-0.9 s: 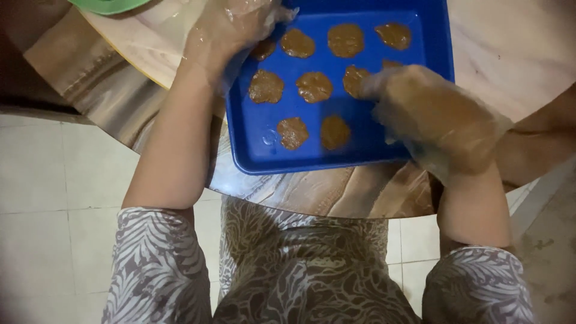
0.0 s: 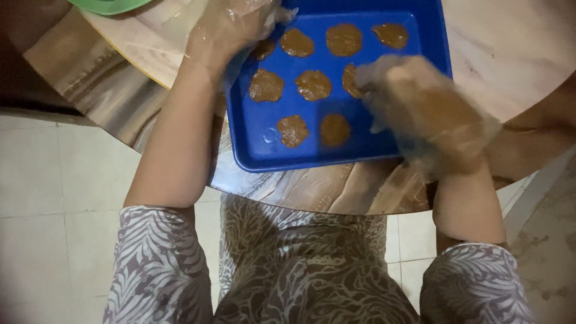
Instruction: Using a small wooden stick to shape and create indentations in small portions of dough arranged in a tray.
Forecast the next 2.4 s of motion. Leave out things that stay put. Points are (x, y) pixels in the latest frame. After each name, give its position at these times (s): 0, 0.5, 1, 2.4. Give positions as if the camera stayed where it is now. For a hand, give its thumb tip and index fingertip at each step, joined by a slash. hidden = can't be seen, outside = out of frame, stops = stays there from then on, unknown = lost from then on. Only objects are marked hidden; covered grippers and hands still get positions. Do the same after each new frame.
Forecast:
left hand: (291, 13)/outside (279, 14)/outside unknown
right hand: (379, 88)/(368, 87) (374, 85)/(363, 82) (376, 90)/(372, 73) (373, 66)/(359, 64)

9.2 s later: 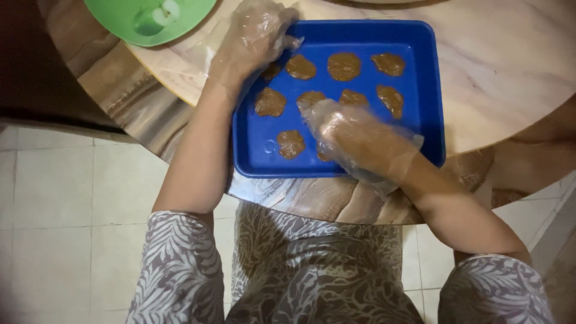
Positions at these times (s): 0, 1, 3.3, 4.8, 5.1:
right hand: (326, 131)/(314, 127) (328, 111)/(314, 106) (343, 108)/(328, 104) (314, 108)/(309, 116) (316, 112)/(310, 119)

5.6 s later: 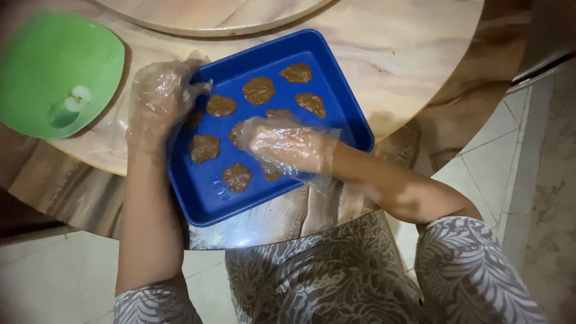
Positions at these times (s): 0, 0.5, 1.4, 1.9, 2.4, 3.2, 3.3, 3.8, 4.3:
small wooden stick: hidden hidden hidden (224, 137) (219, 121) (217, 129) (213, 130) hidden hidden
left hand: (205, 86)/(201, 63) (205, 85)/(199, 63) (206, 85)/(195, 64) (204, 88)/(195, 70) (202, 85)/(194, 70) (201, 86)/(193, 78) (202, 86)/(195, 72) (202, 84)/(194, 73) (199, 88)/(189, 73)
right hand: (263, 145)/(260, 148) (257, 144)/(258, 150) (254, 123)/(244, 125) (249, 119)/(213, 129) (240, 138)/(229, 129) (229, 144)/(235, 141) (223, 140)/(228, 137) (238, 150)/(243, 126) (267, 120)/(263, 117)

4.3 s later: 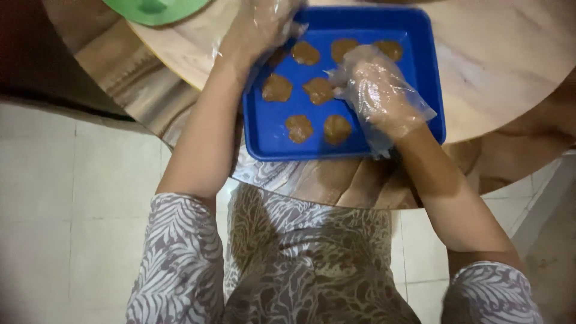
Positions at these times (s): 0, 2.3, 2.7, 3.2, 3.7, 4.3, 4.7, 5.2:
small wooden stick: hidden hidden (314, 41) (297, 41) (304, 47) (315, 51) (320, 48) (319, 39)
left hand: (294, 28)/(296, 9) (302, 28)/(299, 11) (304, 9)/(292, 18) (304, 7)/(279, 21) (304, 6)/(282, 23) (305, 9)/(287, 21) (306, 6)/(289, 19) (304, 7)/(276, 22)
right hand: (342, 86)/(339, 81) (357, 41)/(337, 13) (326, 42)/(316, 37) (296, 34)/(333, 47) (319, 54)/(330, 60) (319, 48)/(342, 61) (320, 41)/(350, 49) (322, 34)/(355, 38)

